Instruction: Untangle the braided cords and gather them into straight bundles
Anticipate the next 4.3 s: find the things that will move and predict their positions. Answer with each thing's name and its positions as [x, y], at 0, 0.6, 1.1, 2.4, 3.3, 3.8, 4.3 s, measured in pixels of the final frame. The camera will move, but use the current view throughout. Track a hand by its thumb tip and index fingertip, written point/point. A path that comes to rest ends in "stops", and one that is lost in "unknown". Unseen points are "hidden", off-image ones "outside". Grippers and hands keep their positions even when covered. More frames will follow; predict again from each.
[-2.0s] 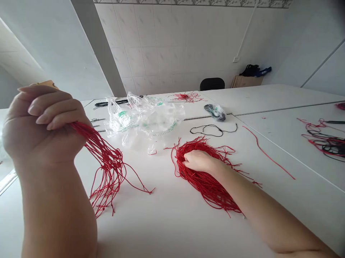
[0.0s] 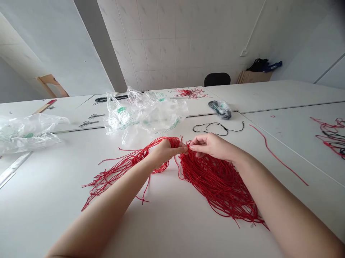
left hand: [190, 151]/[185, 154] [189, 150]/[185, 154] [189, 146]/[187, 152] [185, 148]/[181, 152] [183, 151]/[177, 153] [182, 149]/[176, 152] [185, 146]/[184, 152]

